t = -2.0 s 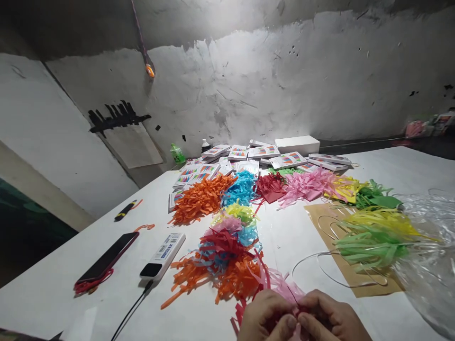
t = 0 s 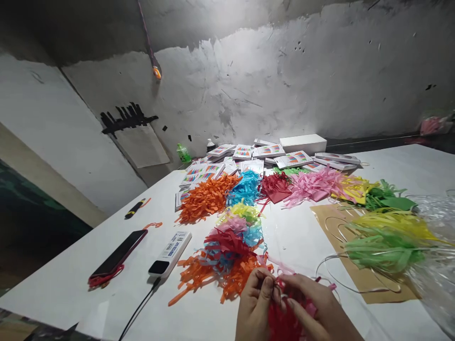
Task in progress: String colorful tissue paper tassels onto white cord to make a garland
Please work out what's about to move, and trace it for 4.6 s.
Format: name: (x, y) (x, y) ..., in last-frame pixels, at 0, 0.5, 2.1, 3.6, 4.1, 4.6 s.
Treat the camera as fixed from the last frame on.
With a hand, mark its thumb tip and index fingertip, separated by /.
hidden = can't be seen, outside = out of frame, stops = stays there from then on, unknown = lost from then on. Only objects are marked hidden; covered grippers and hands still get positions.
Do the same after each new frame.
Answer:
red tissue paper tassel: (286, 314) (285, 306) (291, 320) (282, 306) (279, 309) (298, 312)
white cord: (280, 292) (283, 299) (292, 303) (297, 306) (301, 307) (305, 310)
right hand: (292, 300)/(281, 288) (300, 302)/(297, 312) (297, 299)/(298, 316) (302, 296)/(299, 304) (302, 298)/(302, 310) (316, 310)/(309, 314)

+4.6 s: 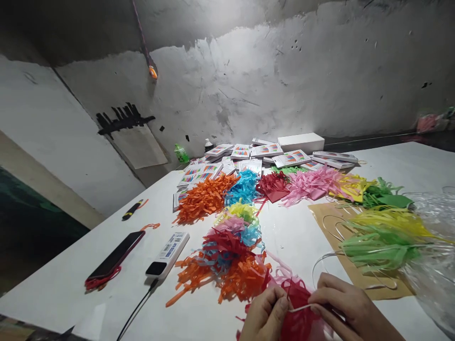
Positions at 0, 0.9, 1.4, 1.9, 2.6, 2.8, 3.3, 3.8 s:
red tissue paper tassel: (293, 311) (283, 316) (290, 318) (299, 313) (313, 255) (313, 240) (300, 248) (307, 252)
pink tissue paper tassel: (284, 276) (284, 276) (284, 276) (284, 276) (301, 280) (306, 281) (319, 285) (330, 279)
white cord: (300, 308) (297, 303) (295, 303) (299, 294) (296, 245) (301, 251) (301, 256) (286, 243)
right hand: (311, 308)/(304, 312) (297, 299)/(295, 311) (297, 303)/(298, 317) (307, 278)/(310, 295) (362, 223)/(360, 225) (340, 231)/(341, 239) (305, 263)/(301, 255) (331, 248)/(324, 247)

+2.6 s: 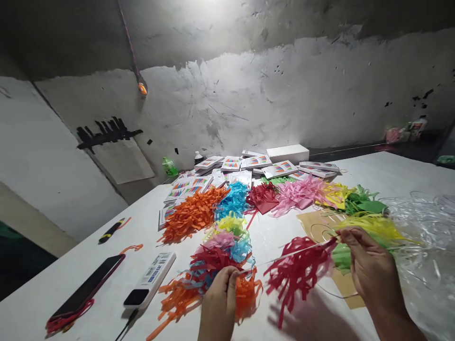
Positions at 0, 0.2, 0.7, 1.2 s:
red tissue paper tassel: (300, 267) (298, 252) (287, 261) (296, 265)
pink tissue paper tassel: (286, 296) (291, 296) (302, 297) (315, 290)
white cord: (284, 258) (288, 264) (289, 270) (274, 257)
left hand: (237, 273)/(241, 280) (241, 268)/(245, 252) (288, 263)/(290, 268) (236, 249)/(230, 251)
right hand: (341, 232)/(340, 234) (322, 242)/(324, 249) (292, 277)/(289, 268) (318, 258)/(312, 258)

